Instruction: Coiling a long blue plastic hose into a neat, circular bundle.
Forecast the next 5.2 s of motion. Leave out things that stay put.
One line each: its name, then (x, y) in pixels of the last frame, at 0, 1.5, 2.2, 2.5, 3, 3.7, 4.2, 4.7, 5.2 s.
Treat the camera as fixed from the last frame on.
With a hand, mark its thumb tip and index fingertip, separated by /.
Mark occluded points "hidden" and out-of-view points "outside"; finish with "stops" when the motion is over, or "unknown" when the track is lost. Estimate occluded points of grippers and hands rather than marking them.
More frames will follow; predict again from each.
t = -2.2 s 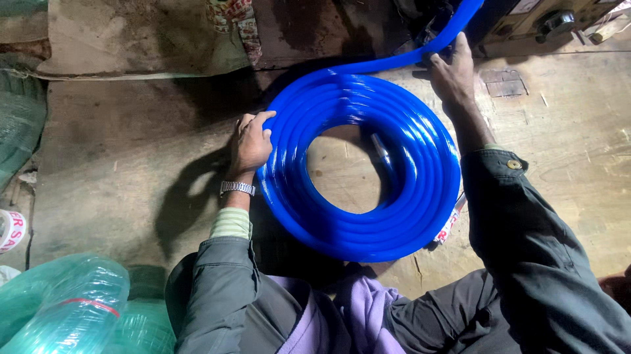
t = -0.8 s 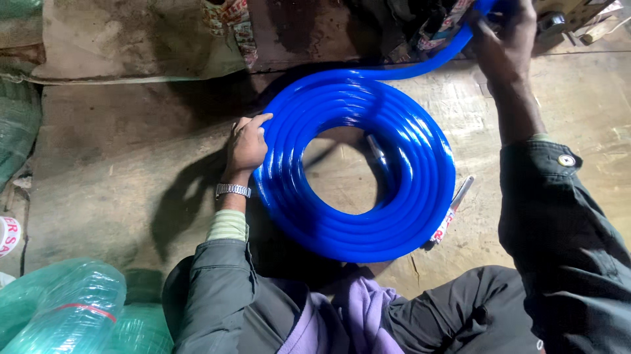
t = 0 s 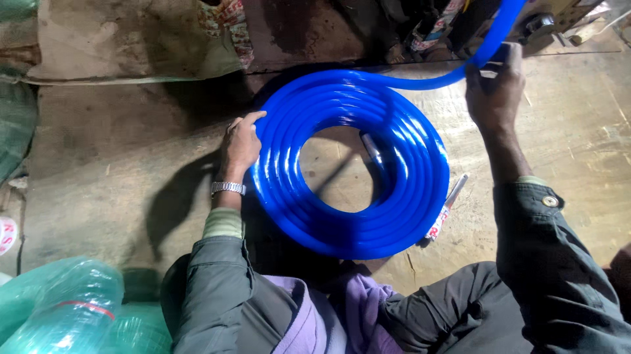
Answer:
blue plastic hose: (350, 164) (351, 168) (355, 169) (354, 165) (368, 176) (364, 176) (365, 177) (369, 177) (365, 174)
left hand: (249, 127)/(264, 112) (270, 186)/(259, 159) (254, 151)/(251, 132) (335, 93)/(331, 67) (537, 18)/outside (530, 172)/(559, 191) (536, 212)/(503, 227) (485, 202)/(467, 227) (403, 187)/(398, 217)
right hand: (470, 63)/(487, 53) (447, 123)/(473, 120) (444, 143)/(465, 139) (437, 152)/(456, 149) (428, 157)/(445, 150) (457, 147)/(455, 133) (457, 136)/(452, 132) (450, 138)/(445, 134) (434, 148)/(450, 138)

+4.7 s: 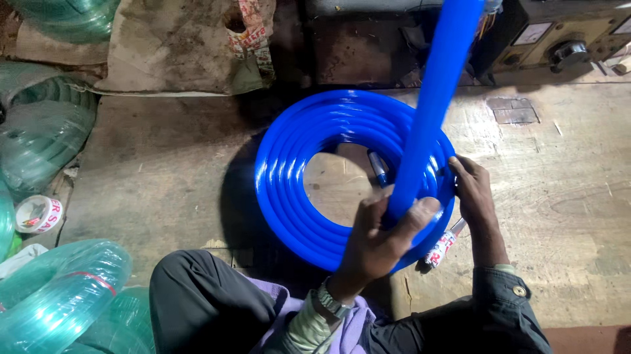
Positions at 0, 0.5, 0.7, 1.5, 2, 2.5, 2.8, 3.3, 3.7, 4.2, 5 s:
left hand: (434, 200)/(420, 225) (370, 185)/(367, 215) (355, 184)/(359, 208) (342, 187)/(352, 202) (333, 190)/(344, 204) (332, 194)/(334, 193) (332, 198)/(334, 195) (304, 161)/(283, 137) (288, 188)/(282, 177) (291, 184)/(290, 177) (289, 177)/(278, 166)
right hand: (448, 153)/(448, 151) (434, 164)/(455, 156) (445, 160)/(465, 149) (438, 175)/(452, 163) (435, 183)/(444, 165) (418, 197)/(422, 175) (386, 244)/(381, 228) (386, 236)/(383, 231) (399, 245)/(395, 240) (409, 254)/(398, 243) (382, 256)/(383, 247)

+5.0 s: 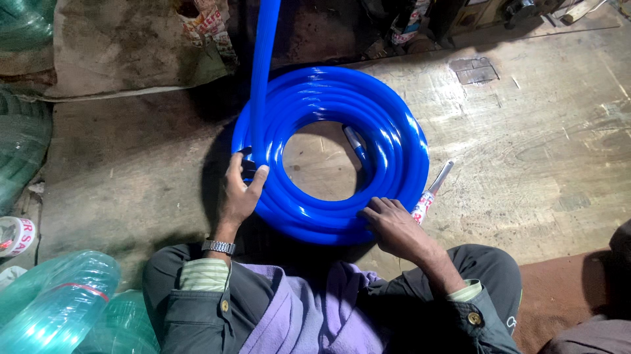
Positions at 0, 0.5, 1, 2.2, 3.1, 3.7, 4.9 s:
left hand: (266, 164)/(254, 156) (267, 176)/(254, 168) (266, 176)/(252, 166) (261, 157)/(239, 140) (259, 138)/(259, 120) (252, 145)/(253, 127) (257, 148)/(258, 135)
right hand: (368, 229)/(368, 221) (365, 234)/(367, 226) (331, 233)/(329, 221) (331, 234)/(331, 219) (290, 226)/(291, 211) (289, 227)/(285, 212) (330, 122)/(332, 111)

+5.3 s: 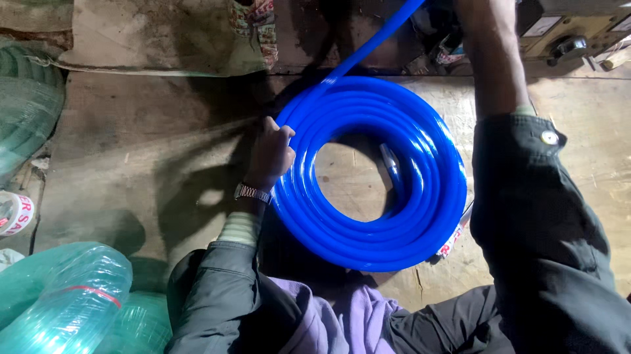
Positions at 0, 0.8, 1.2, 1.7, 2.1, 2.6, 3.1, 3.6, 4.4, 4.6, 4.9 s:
left hand: (280, 145)/(289, 130) (281, 149)/(292, 133) (281, 147)/(291, 131) (283, 148)/(288, 133) (284, 149)/(289, 133) (285, 150)/(290, 134) (271, 133)/(280, 121) (282, 147)/(287, 138) (288, 182)/(285, 160) (291, 181)/(286, 160) (270, 163)/(269, 148)
right hand: (433, 2)/outside (466, 47)/(477, 39) (449, 68)/(461, 63) (441, 79)/(456, 77) (437, 85)/(454, 87) (435, 91)/(450, 94) (432, 104)/(444, 104) (477, 92)/(493, 76) (475, 113)/(492, 119) (467, 122)/(486, 126) (462, 133)/(481, 132)

